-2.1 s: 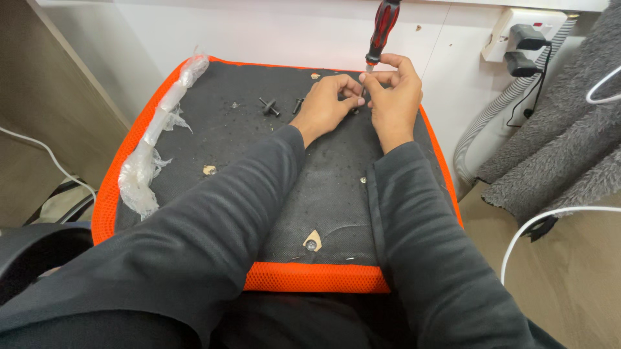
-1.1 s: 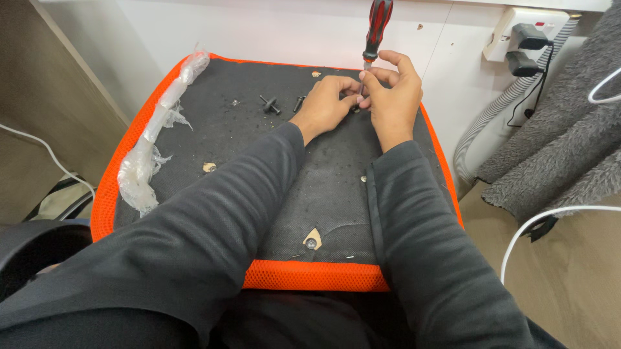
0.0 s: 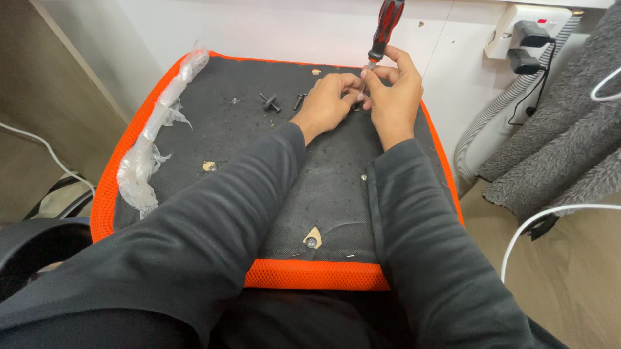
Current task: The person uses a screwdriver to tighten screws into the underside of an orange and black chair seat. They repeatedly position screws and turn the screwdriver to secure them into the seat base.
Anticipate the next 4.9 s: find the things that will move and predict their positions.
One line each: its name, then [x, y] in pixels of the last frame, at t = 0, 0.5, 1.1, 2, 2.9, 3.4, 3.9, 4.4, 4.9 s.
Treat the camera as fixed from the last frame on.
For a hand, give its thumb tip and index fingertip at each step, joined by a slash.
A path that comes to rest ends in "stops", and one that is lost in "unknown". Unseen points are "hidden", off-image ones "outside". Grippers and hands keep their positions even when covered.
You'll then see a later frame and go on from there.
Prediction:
red and black screwdriver: [380, 41] [381, 41] [384, 42] [380, 41] [388, 40] [380, 33] [378, 34] [386, 38] [405, 51]
left hand: [359, 95]/[364, 90] [359, 94]/[363, 89] [362, 97]/[363, 87] [363, 96]/[360, 95] [360, 95]/[366, 95] [359, 95]/[362, 90] [359, 95]/[360, 93] [359, 99]/[360, 88] [323, 115]/[295, 77]
right hand: [365, 72]/[381, 49] [366, 69]/[382, 46] [365, 72]/[381, 51] [364, 73]/[380, 60] [376, 53]/[398, 31] [364, 54]/[383, 38] [365, 51]/[382, 26] [364, 53]/[386, 34] [379, 54]/[406, 41]

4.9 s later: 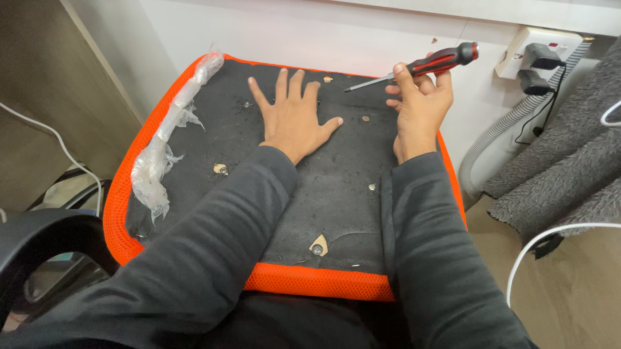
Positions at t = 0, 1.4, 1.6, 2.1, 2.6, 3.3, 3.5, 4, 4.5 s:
red and black screwdriver: [423, 66] [393, 87] [392, 88] [393, 87] [393, 88] [402, 97] [407, 100] [417, 102] [429, 79]
orange and black chair seat: [295, 173] [295, 173] [295, 173] [295, 173] [295, 173] [298, 172] [299, 171] [302, 168] [310, 170]
black screw: hidden [333, 113] [327, 94] [304, 119] stops
left hand: [337, 123]/[312, 84] [331, 112]/[329, 114] [326, 96]/[323, 97] [298, 89]/[296, 91] [289, 94]/[290, 89] [268, 107]/[237, 96] [271, 106]/[234, 100] [265, 109]/[233, 89] [248, 89]/[241, 85]
right hand: [397, 67]/[424, 56] [371, 86]/[391, 79] [370, 87]/[392, 80] [370, 86]/[389, 81] [372, 86]/[390, 81] [399, 87]/[412, 106] [406, 88]/[423, 111] [420, 92]/[439, 115] [426, 58]/[437, 78]

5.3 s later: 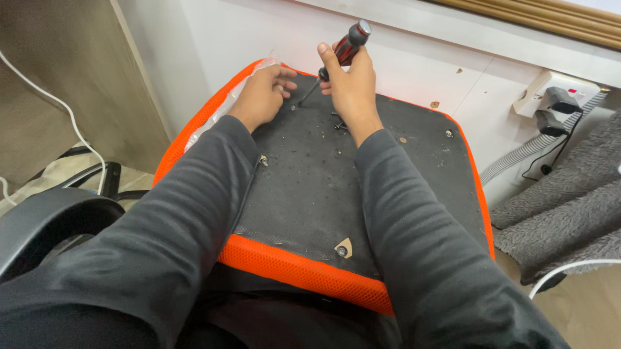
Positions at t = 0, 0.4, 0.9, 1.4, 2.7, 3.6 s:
red and black screwdriver: [337, 60] [326, 52] [323, 54] [310, 44] [299, 48] [295, 47]
left hand: [275, 87]/[292, 76] [279, 91]/[296, 84] [283, 90]/[299, 79] [303, 79]/[309, 78] [303, 81]/[295, 79] [293, 52]/[298, 59]
right hand: [322, 45]/[335, 50] [307, 43]/[325, 41] [304, 43]/[322, 41] [296, 51]/[322, 25] [303, 102]/[305, 91] [307, 85]/[307, 87]

